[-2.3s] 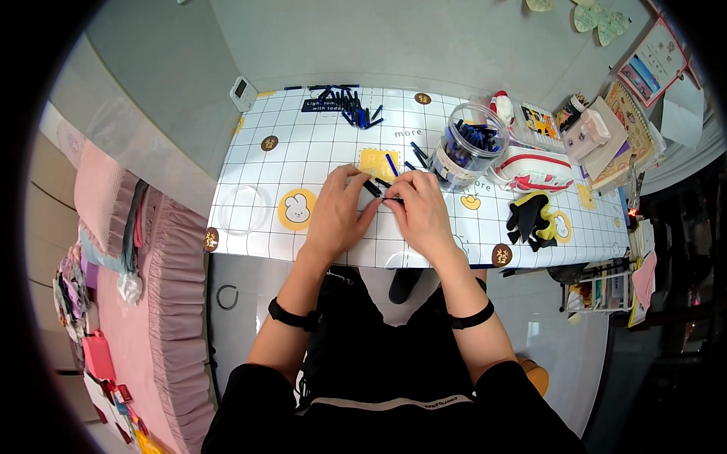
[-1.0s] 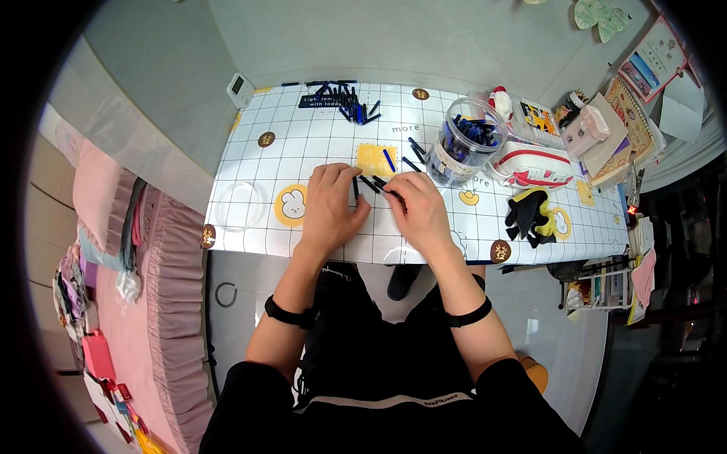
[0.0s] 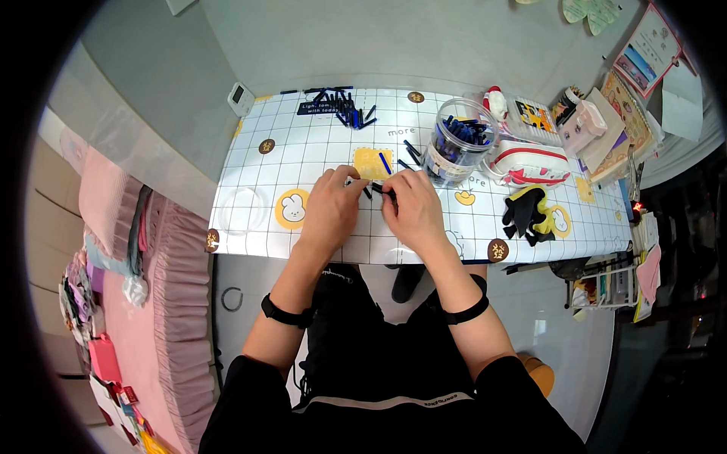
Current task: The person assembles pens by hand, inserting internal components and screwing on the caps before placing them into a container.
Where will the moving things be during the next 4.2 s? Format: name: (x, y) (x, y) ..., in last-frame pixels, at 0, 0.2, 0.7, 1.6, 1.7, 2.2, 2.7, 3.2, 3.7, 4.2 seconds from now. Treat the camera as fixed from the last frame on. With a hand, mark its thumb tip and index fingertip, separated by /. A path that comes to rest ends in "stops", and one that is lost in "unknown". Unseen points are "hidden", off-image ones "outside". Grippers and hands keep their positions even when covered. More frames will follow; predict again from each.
small bunch of dark ink cartridges: (366, 191) (369, 193) (335, 186) (368, 177) (372, 176) (381, 188) (383, 192) (381, 194) (380, 189) (431, 147)
small bunch of dark ink cartridges: (383, 190) (389, 188) (389, 190) (392, 177) (390, 179) (393, 189) (391, 191) (388, 194) (387, 189) (439, 149)
left hand: (376, 189)/(386, 178) (379, 191)/(386, 184) (349, 190)/(346, 181) (389, 188)/(382, 184) (392, 180)/(386, 175) (400, 192)/(397, 183) (403, 196)/(403, 181) (402, 197)/(403, 181) (401, 192)/(400, 181) (451, 153)/(453, 141)
right hand: (408, 194)/(409, 186) (413, 193)/(413, 182) (412, 194)/(411, 183) (414, 184)/(411, 169) (414, 183)/(412, 170) (414, 193)/(415, 181) (414, 194)/(411, 177) (413, 196)/(409, 178) (411, 189)/(410, 180) (467, 153)/(466, 142)

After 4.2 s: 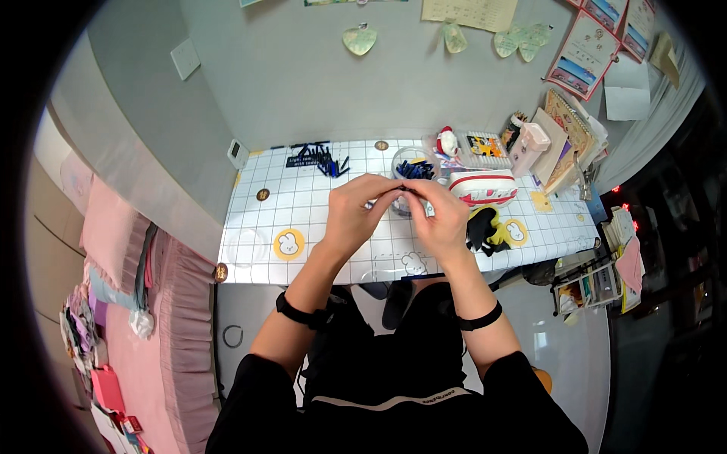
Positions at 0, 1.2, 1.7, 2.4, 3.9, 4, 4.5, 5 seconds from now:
bright blue ink cartridge: hidden (372, 191) (370, 201) (367, 218) (367, 226) (367, 226) (369, 231) (376, 244)
small bunch of dark ink cartridges: hidden hidden (385, 187) (371, 211) (359, 222) (359, 221) (357, 232) (357, 248)
left hand: (418, 192)/(419, 181) (380, 217)/(381, 195) (382, 218)/(387, 194) (381, 216)/(382, 196) (377, 225)/(376, 211) (377, 226)/(376, 211) (374, 236)/(373, 227) (373, 253)/(371, 244)
right hand: (432, 190)/(430, 181) (386, 202)/(403, 177) (394, 207)/(402, 183) (405, 218)/(404, 198) (385, 228)/(387, 218) (385, 228)/(387, 218) (394, 235)/(393, 229) (404, 246)/(397, 237)

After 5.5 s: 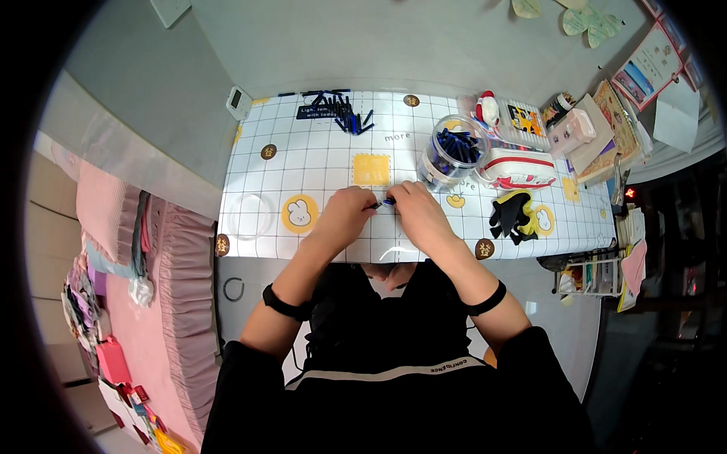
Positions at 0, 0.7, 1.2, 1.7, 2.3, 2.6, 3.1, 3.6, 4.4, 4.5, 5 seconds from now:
bright blue ink cartridge: (390, 201) (371, 201) (372, 202) (380, 202) hidden hidden hidden hidden hidden hidden hidden
large pile of ink cartridges: (342, 112) (342, 112) (342, 112) (342, 112) (342, 112) (342, 112) (342, 112) (340, 121) (326, 124) stops
left hand: (389, 212)/(389, 202) (382, 203)/(379, 194) (383, 204)/(383, 193) (390, 203)/(391, 190) (455, 140)/(460, 130) (427, 135)/(429, 121) (355, 120)/(331, 107) (350, 117)/(326, 111) (335, 126)/(320, 114) (335, 126)/(320, 115) (344, 126)/(338, 116)
right hand: (420, 205)/(413, 195) (392, 204)/(393, 194) (393, 202)/(392, 191) (404, 204)/(404, 191) (470, 144)/(471, 135) (462, 154)/(464, 146) (367, 181)/(377, 152) (355, 157)/(377, 124) (358, 133)/(370, 112) (357, 133)/(369, 111) (353, 138)/(363, 114)

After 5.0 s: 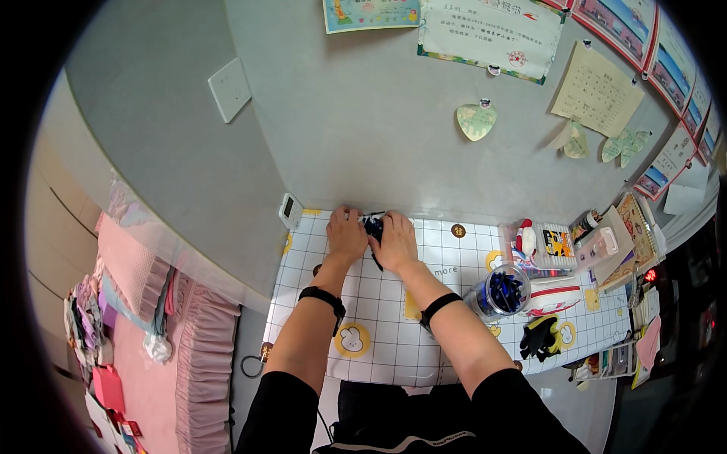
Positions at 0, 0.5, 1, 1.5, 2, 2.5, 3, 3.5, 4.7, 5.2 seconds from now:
large pile of ink cartridges: (373, 228) (372, 231) (378, 237) (395, 260) (404, 283) (416, 292) stops
bright blue ink cartridge: hidden hidden hidden hidden hidden hidden hidden (421, 306) (427, 310) (426, 326)
left hand: (382, 223)/(376, 213) (387, 226)/(388, 219) (403, 236)/(399, 227) (417, 251)/(408, 240) (419, 278)/(410, 254) (396, 306)/(399, 280) (404, 307)/(402, 288) (399, 296)/(395, 287) (427, 319)/(426, 306) (424, 323)/(424, 318)
right hand: (389, 237)/(402, 214) (389, 235)/(396, 214) (398, 244)/(397, 225) (404, 273)/(405, 240) (417, 285)/(421, 251) (438, 332)/(443, 297) (436, 338)/(442, 309) (442, 312)/(451, 296) (444, 315)/(446, 306) (453, 324)/(446, 318)

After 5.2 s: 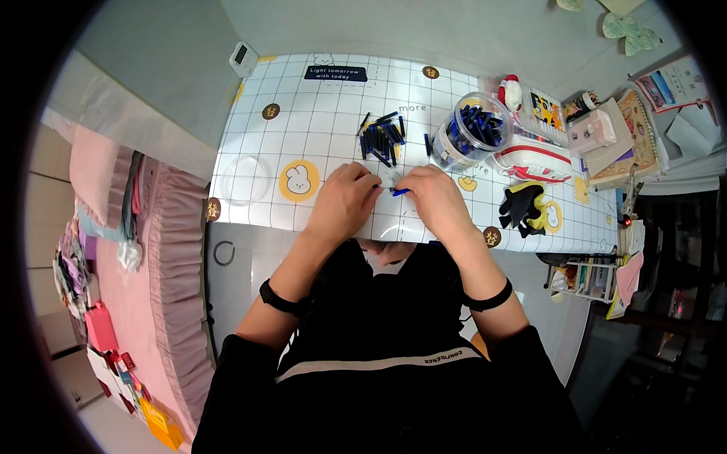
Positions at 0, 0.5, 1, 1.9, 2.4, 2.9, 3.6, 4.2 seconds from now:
bright blue ink cartridge: (401, 192) (409, 183) (420, 173) (393, 169) (401, 184) (380, 254) hidden hidden
small bunch of dark ink cartridges: (387, 179) (388, 187) (378, 183) (381, 170) (381, 178) (378, 174) (380, 170) (386, 163)
left hand: (398, 187)/(398, 182) (406, 188)/(404, 179) (394, 186)/(399, 171) (400, 175)/(398, 159) (397, 181)/(399, 167) (403, 179)/(403, 165) (403, 173)/(405, 162) (407, 169)/(408, 159)
right hand: (430, 190)/(422, 183) (431, 186)/(430, 175) (443, 178)/(443, 167) (414, 175)/(416, 163) (409, 182)/(409, 169) (407, 178)/(412, 164) (408, 173)/(413, 161) (413, 170)/(424, 159)

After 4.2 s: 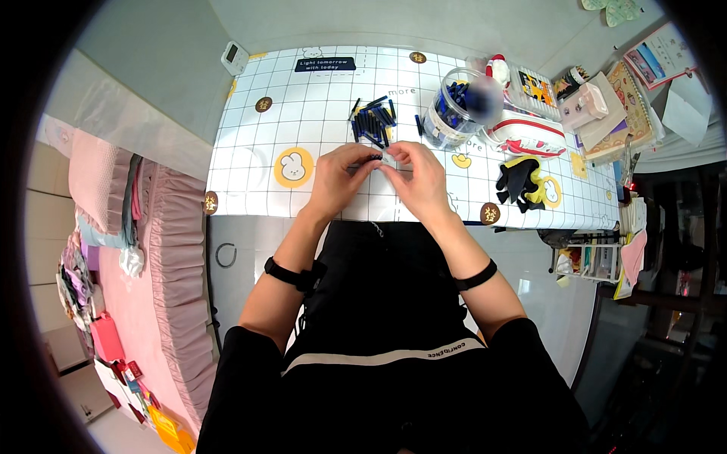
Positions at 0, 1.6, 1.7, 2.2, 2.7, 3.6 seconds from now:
bright blue ink cartridge: hidden hidden hidden (401, 185) (379, 167) (455, 100)
small bunch of dark ink cartridges: (376, 157) hidden (375, 155) (370, 163) (367, 167) (435, 94)
right hand: (403, 162)/(413, 150) (409, 243)/(410, 238) (415, 246)/(415, 242) (424, 197)/(422, 191) (399, 168)/(400, 157) (481, 108)/(485, 94)

